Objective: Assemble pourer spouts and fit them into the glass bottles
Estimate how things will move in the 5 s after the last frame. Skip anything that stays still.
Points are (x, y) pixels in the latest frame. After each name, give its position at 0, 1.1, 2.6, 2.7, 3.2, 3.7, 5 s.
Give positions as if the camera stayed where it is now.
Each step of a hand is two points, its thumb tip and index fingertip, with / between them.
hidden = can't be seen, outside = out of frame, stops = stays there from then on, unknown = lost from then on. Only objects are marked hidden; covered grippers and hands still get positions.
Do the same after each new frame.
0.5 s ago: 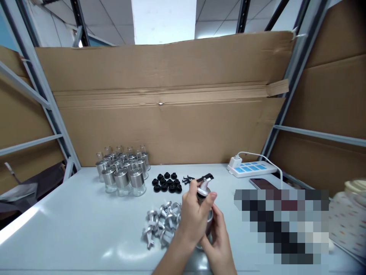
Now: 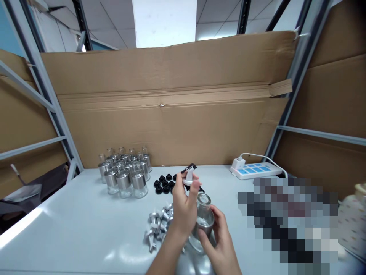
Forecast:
glass bottle with steel sleeve: (202, 223) (129, 197) stops
silver pourer spout: (189, 178) (185, 189) (188, 193) (183, 197) (184, 207) (180, 199) (179, 190)
black round stopper: (188, 187) hidden hidden (178, 195) (176, 199) (175, 203) (174, 192)
black spout lever flap: (189, 168) (191, 182) (196, 191) (193, 195) (202, 183) (207, 176) hidden
left hand: (194, 179)/(194, 178) (187, 191)/(184, 183) (170, 202)/(164, 181) (192, 219)/(183, 186) (196, 219)/(183, 207) (186, 206)/(178, 201) (181, 195)/(179, 185)
right hand: (203, 225)/(207, 207) (185, 183)/(189, 186) (190, 191)/(193, 192) (187, 197)/(189, 195) (189, 202)/(187, 206) (206, 168)/(202, 174) (188, 189)/(182, 188)

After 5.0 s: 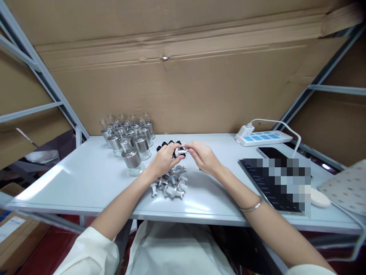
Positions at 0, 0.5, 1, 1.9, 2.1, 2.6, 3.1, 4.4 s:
silver pourer spout: (180, 152) (180, 152) (182, 153) (170, 143) (177, 150) stops
black round stopper: (175, 154) hidden hidden (165, 147) (172, 153) hidden hidden hidden
small black spout cap: hidden hidden (188, 149) (204, 135) (202, 141) (196, 145) hidden hidden
left hand: (183, 156)/(181, 147) (183, 158)/(181, 148) (184, 157)/(183, 149) (172, 147)/(171, 142) (179, 153)/(177, 148) stops
right hand: (190, 150)/(183, 150) (189, 149)/(186, 153) (188, 146)/(196, 157) (204, 136)/(207, 138) (201, 143)/(205, 142) (199, 146)/(195, 147) (264, 174)/(268, 176) (327, 199)/(333, 204)

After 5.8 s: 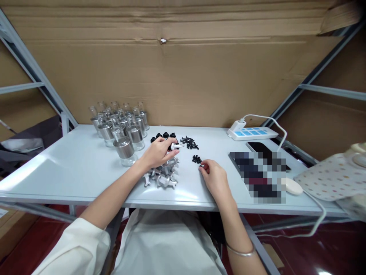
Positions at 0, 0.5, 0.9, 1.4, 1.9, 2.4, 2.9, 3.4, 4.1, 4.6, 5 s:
silver pourer spout: (176, 146) (177, 148) (172, 143) (178, 146) (172, 143) (169, 144) (174, 142) (177, 145) (182, 134) (194, 123) (192, 124)
black round stopper: hidden hidden (169, 145) (174, 146) (169, 143) (166, 144) (171, 142) (172, 142) (152, 131) (159, 133) (161, 138)
left hand: (177, 150)/(176, 144) (180, 152)/(179, 145) (175, 147)/(173, 139) (179, 152)/(172, 149) (169, 139)/(166, 147) (168, 134)/(162, 148) (171, 140)/(168, 146) (172, 143)/(171, 144) (149, 126)/(153, 135) (159, 136)/(160, 131) (158, 137)/(164, 135)
right hand: (202, 168)/(200, 166) (189, 156)/(193, 145) (175, 141)/(176, 144) (177, 138)/(188, 147) (174, 137)/(180, 150) (169, 147)/(171, 149) (176, 139)/(180, 150) (175, 137)/(187, 149) (183, 137)/(181, 136) (196, 127)/(192, 124) (194, 128)/(190, 126)

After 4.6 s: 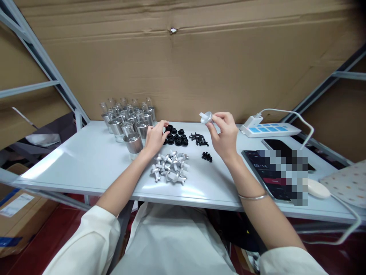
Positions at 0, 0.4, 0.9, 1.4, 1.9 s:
silver pourer spout: (206, 118) (204, 118) (185, 149) (186, 149) hidden
left hand: (168, 132)/(169, 127) (166, 133)/(173, 131) (166, 136)/(172, 129) (168, 131)/(174, 125) (126, 142)/(115, 126)
right hand: (208, 121)/(204, 119) (205, 123)/(202, 121) (187, 150)/(187, 151) (187, 149)/(185, 150) (178, 148)/(175, 150)

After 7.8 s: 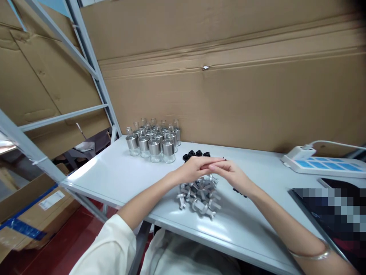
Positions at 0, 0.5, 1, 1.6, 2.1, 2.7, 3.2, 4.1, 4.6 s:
left hand: (216, 170)/(225, 159) (208, 175)/(214, 170) (210, 174)/(209, 172) (205, 167)/(206, 168) (203, 167)/(204, 168) (206, 172)/(213, 166) (213, 179)/(216, 169) (216, 183)/(219, 174) (216, 182)/(219, 172)
right hand: (206, 167)/(201, 173) (202, 178)/(197, 179) (204, 177)/(199, 179) (219, 181)/(215, 179) (221, 175)/(218, 177) (220, 165)/(213, 164) (221, 163)/(215, 160) (232, 159)/(225, 156) (252, 188)/(250, 190)

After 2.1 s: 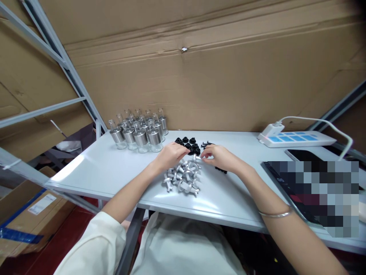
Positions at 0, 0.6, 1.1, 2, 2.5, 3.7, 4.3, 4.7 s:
left hand: (187, 153)/(188, 154) (190, 157)/(195, 150) (195, 162)/(198, 152) (198, 165)/(201, 157) stops
right hand: (204, 158)/(201, 160) (201, 149)/(196, 149) (202, 147)/(197, 144) (212, 142)/(206, 140) (231, 166)/(229, 168) (221, 159)/(220, 160) (212, 144)/(208, 141) (206, 149)/(210, 146)

